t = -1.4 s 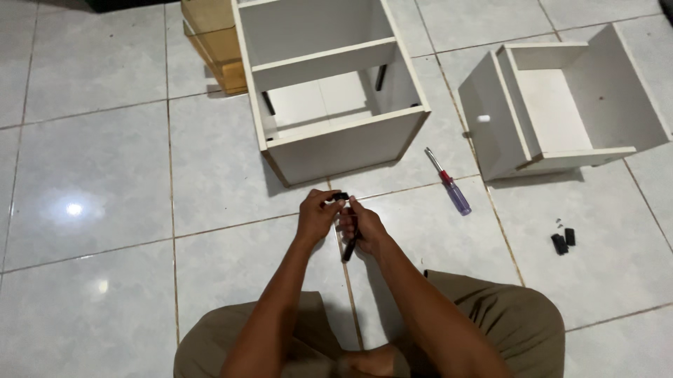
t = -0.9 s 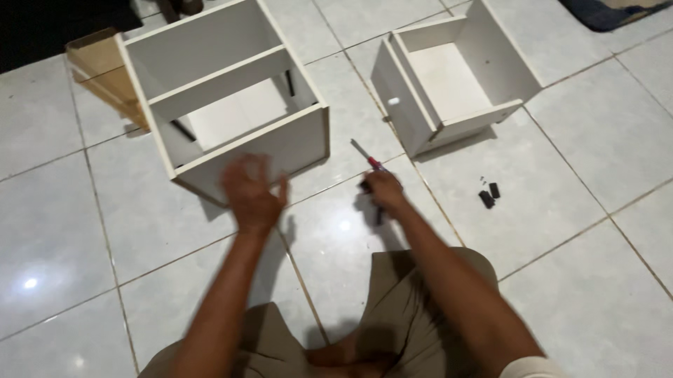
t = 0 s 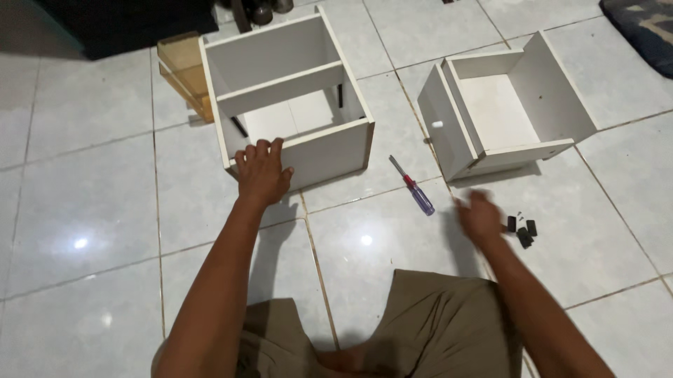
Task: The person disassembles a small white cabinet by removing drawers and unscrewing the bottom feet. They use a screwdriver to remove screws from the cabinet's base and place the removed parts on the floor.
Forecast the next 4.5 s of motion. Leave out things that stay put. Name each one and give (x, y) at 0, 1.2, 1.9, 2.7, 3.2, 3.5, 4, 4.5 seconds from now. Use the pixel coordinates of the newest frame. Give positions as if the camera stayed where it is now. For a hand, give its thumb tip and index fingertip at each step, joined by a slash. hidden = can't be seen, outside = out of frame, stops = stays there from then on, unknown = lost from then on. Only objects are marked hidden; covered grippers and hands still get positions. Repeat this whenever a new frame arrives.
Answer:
left hand: (291, 172)/(279, 142) (294, 181)/(279, 138) (296, 184)/(277, 136) (295, 184)/(277, 136) (295, 184)/(277, 136) (293, 178)/(272, 135) (242, 148)/(234, 147) (241, 153)/(239, 156)
right hand: (455, 198)/(468, 198) (318, 162)/(310, 130) (319, 165)/(311, 130) (319, 165)/(310, 130) (320, 166)/(310, 130) (323, 139)/(327, 124) (362, 114)/(376, 110) (366, 115)/(374, 120)

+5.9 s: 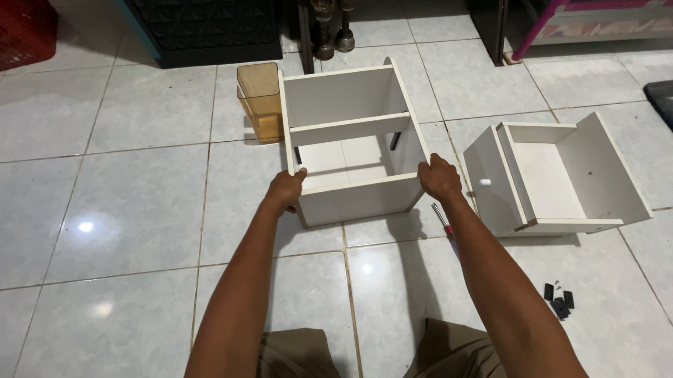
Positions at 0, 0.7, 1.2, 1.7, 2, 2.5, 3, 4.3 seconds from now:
white cabinet with amber side holder: (350, 143) (349, 144) (350, 143) (353, 147) (335, 152) (317, 164) (323, 162) (366, 163)
black-handled screwdriver: hidden hidden hidden (438, 213) (418, 225) (390, 255) (405, 263) (440, 204)
left hand: (305, 170)/(297, 181) (306, 186)/(298, 189) (303, 182)/(300, 185) (296, 169)/(290, 164) (281, 150)/(277, 148) (298, 155)/(295, 148) (345, 172)/(344, 169) (320, 174)/(312, 167)
right hand: (424, 164)/(429, 171) (421, 167)/(430, 169) (422, 166)/(430, 168) (423, 167)/(420, 173) (411, 180)/(415, 179) (391, 214)/(385, 214) (403, 222)/(396, 227) (421, 164)/(418, 166)

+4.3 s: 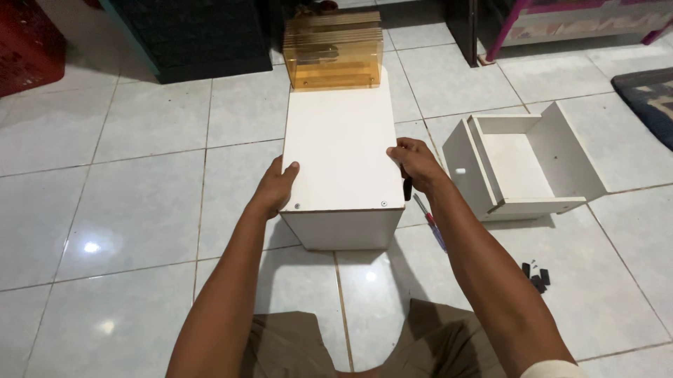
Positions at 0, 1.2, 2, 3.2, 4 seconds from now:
black-handled screwdriver: (407, 186) (440, 195) (305, 146) (318, 158) (345, 161)
purple and red screwdriver: (432, 223) (432, 223) (432, 218) (421, 164) (426, 153)
left hand: (295, 163)/(289, 158) (300, 164)/(288, 156) (315, 151)/(303, 164) (321, 164)/(306, 174) (357, 162)/(363, 166)
right hand: (388, 149)/(386, 152) (461, 167)/(451, 168) (428, 227)/(439, 210) (450, 117)/(420, 139) (480, 92)/(444, 102)

